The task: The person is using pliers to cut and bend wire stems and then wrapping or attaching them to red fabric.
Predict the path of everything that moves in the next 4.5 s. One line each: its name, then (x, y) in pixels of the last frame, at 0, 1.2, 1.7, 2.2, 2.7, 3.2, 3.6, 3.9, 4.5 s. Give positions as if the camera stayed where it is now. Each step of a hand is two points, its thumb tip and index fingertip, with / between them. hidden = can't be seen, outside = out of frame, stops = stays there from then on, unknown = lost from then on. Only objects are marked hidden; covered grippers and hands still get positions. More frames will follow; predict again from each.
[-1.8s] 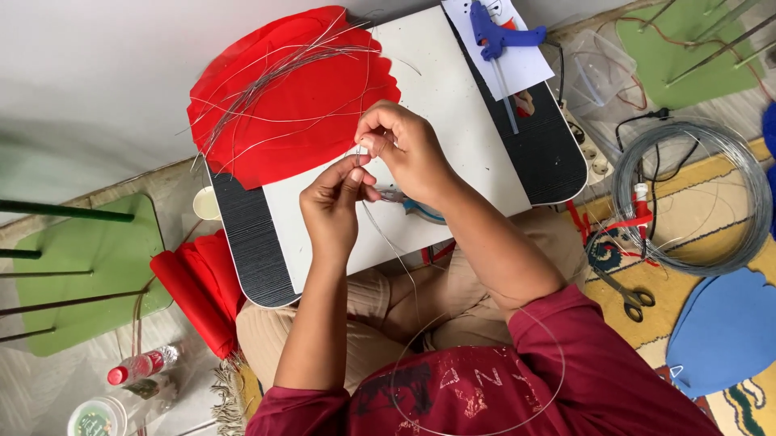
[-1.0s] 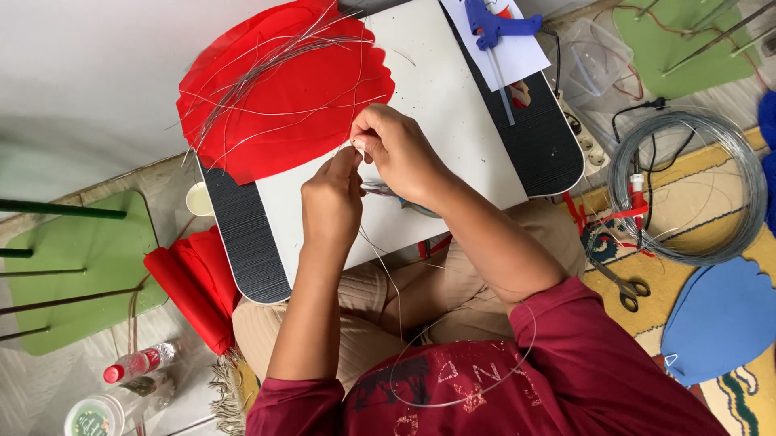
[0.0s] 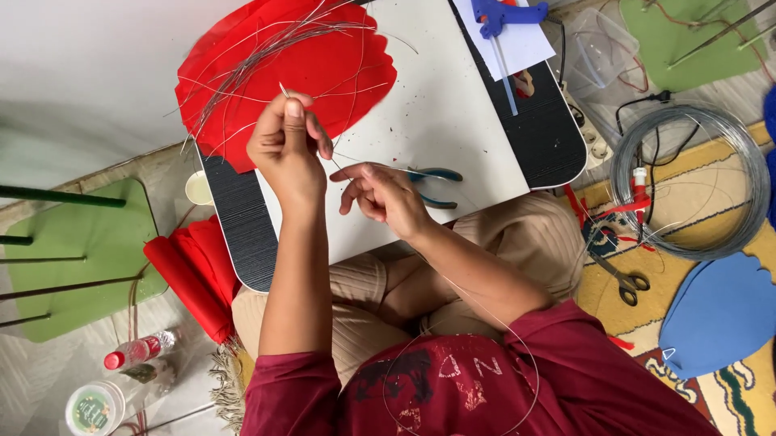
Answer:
long curved silver wire: (467, 297) (493, 280) (487, 289) (486, 299) (468, 294) (472, 300) (502, 292) (365, 210) (516, 260)
short silver wire piece: (335, 163) (307, 151) (320, 162) (311, 176) (249, 137) (283, 173) hidden hidden hidden
left hand: (289, 103)/(308, 102) (253, 85)/(247, 66) (243, 75)/(262, 76) (228, 87)/(242, 88) (243, 153)/(283, 162) (163, 114)/(203, 144) (265, 337)/(185, 332) (203, 317)/(210, 229) (377, 222)/(391, 218)
right hand: (366, 172)/(336, 177) (358, 193)/(341, 191) (361, 194)/(354, 198) (353, 214)/(344, 230) (346, 198)/(337, 206) (364, 226)/(358, 241) (397, 193)/(386, 197) (395, 183)/(398, 186) (399, 203)/(396, 204)

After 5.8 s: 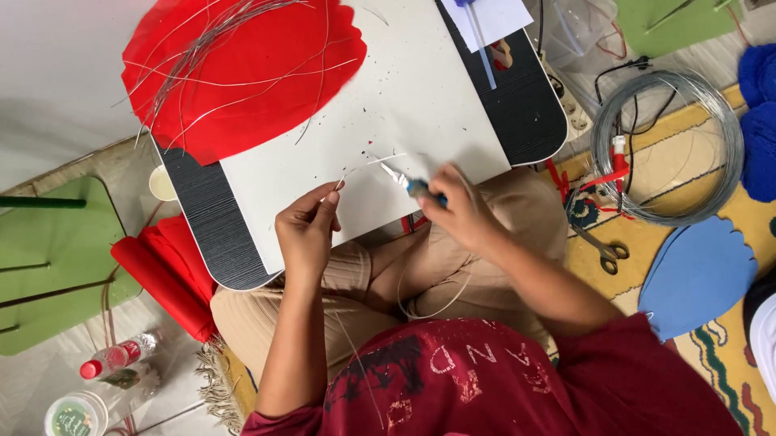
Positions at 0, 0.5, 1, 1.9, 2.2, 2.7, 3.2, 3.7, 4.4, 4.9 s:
blue-handled needle-nose pliers: (412, 187) (411, 207) (406, 199) (401, 204) (400, 203) (397, 200) (407, 182) (397, 113) (403, 113) (406, 108)
long curved silver wire: (467, 272) (509, 218) (523, 220) (512, 218) (509, 220) (504, 229) (515, 239) stops
cut length of silver wire: hidden hidden hidden hidden hidden hidden (353, 326) (315, 71) (296, 43) hidden
left hand: (333, 195)/(340, 185) (359, 198)/(364, 186) (371, 204)/(378, 193) (372, 208)/(379, 200) (372, 207)/(379, 199) (371, 204)/(375, 197) (346, 190)/(353, 178) (315, 58)/(319, 50) (309, 42)/(318, 35) (298, 15)/(336, 6)
right hand: (419, 202)/(433, 197) (418, 223)/(422, 230) (422, 210)/(418, 219) (415, 218)/(410, 231) (398, 227)/(396, 204) (385, 224)/(393, 227) (400, 195)/(409, 188) (404, 131)/(419, 116) (404, 126)/(420, 93) (412, 103)/(416, 90)

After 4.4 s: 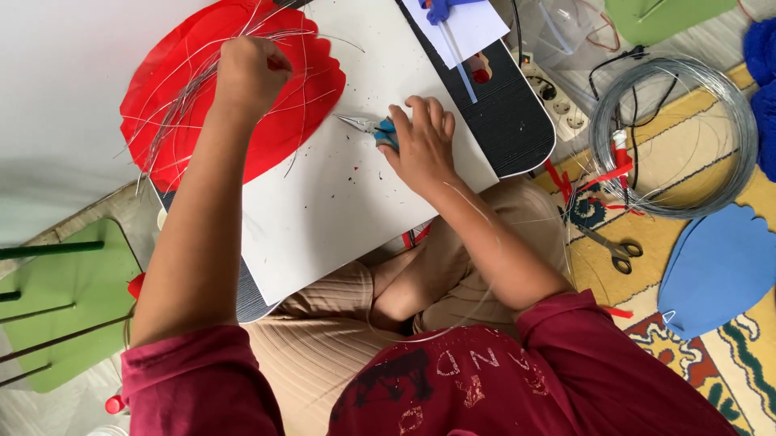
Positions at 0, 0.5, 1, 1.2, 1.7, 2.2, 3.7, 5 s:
long curved silver wire: (498, 248) (498, 248) (562, 302) (568, 306) (570, 326) (318, 263) (307, 271) (345, 224)
left hand: (281, 75)/(288, 68) (254, 60)/(289, 45) (459, 205)/(456, 220) (529, 267)/(505, 270) (575, 425)/(553, 369) (317, 234)/(282, 192) (211, 219)/(227, 208) (336, 216)/(358, 258)
right hand: (382, 143)/(393, 110) (386, 121)/(387, 108) (349, 112)/(348, 107) (318, 134)/(317, 122) (310, 154)/(309, 148) (344, 243)/(338, 270) (388, 291)/(389, 302) (351, 224)/(350, 217)

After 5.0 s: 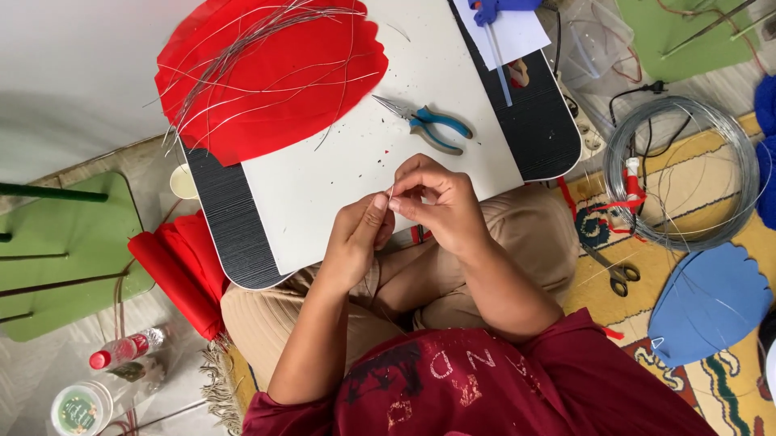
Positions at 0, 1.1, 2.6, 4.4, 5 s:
blue-handled needle-nose pliers: (421, 120) (421, 120) (421, 120) (421, 120) (437, 113)
long curved silver wire: (390, 200) (406, 212) (402, 205) (365, 219) (370, 214)
bent silver wire piece: hidden hidden (412, 156) (344, 144) (207, 222)
left hand: (382, 191)/(395, 237) (404, 213)/(414, 238) (395, 232)/(408, 228) (412, 257)/(413, 260) (362, 216)/(354, 217)
right hand: (390, 203)/(390, 196) (408, 202)/(407, 208) (444, 68)/(437, 65) (376, 13)/(359, 49) (451, 129)/(452, 127)

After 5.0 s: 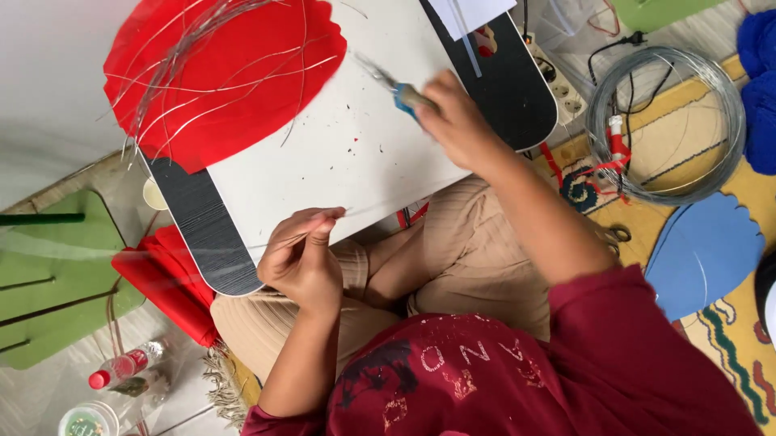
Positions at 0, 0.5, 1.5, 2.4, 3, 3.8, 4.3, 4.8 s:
blue-handled needle-nose pliers: (404, 94) (399, 234) (407, 225) (391, 225) (371, 212) (380, 224) stops
long curved silver wire: (339, 216) (353, 167) (354, 183) (347, 182) (349, 201) (360, 210) stops
bent silver wire piece: (158, 248) (232, 245) (197, 164) (197, 156) (216, 220) (229, 207) (221, 182) (257, 224)
left hand: (331, 218)/(322, 221) (312, 186)/(309, 194) (314, 179)/(315, 185) (314, 175)/(314, 186) (341, 198)/(343, 209) (355, 203)/(354, 212) stops
right hand: (421, 110)/(421, 108) (408, 267)/(408, 275) (399, 242)/(414, 260) (399, 243)/(399, 239) (368, 232)/(374, 232) (419, 250)/(392, 231) (412, 246)/(379, 230) (411, 246)/(379, 224)

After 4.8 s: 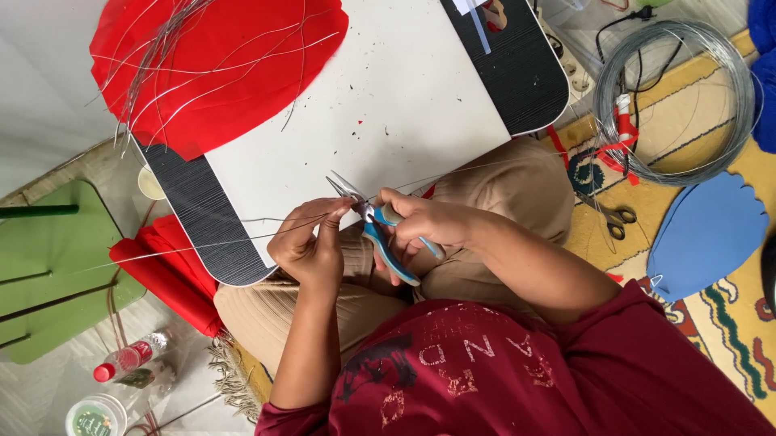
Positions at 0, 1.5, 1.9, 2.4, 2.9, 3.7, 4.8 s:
blue-handled needle-nose pliers: (371, 217) (367, 219) (365, 220) (366, 214) (373, 200) (377, 165) (353, 170)
long curved silver wire: (352, 206) (350, 210) (369, 191) (390, 173) (431, 163) (504, 144) hidden
bent silver wire piece: (249, 220) (216, 178) (248, 296) (260, 278) (223, 242) (295, 101) (295, 101)
left hand: (345, 200)/(345, 207) (346, 197)/(347, 207) (339, 204)/(343, 212) (344, 198)/(349, 207) (328, 193)/(326, 194) (302, 158)/(287, 143) (442, 210)/(472, 199)
right hand: (408, 240)/(376, 218) (399, 242)/(365, 224) (377, 235)/(369, 237) (363, 239)/(374, 243) (364, 224)/(372, 222) (381, 184)/(389, 166) (364, 201)/(351, 151)

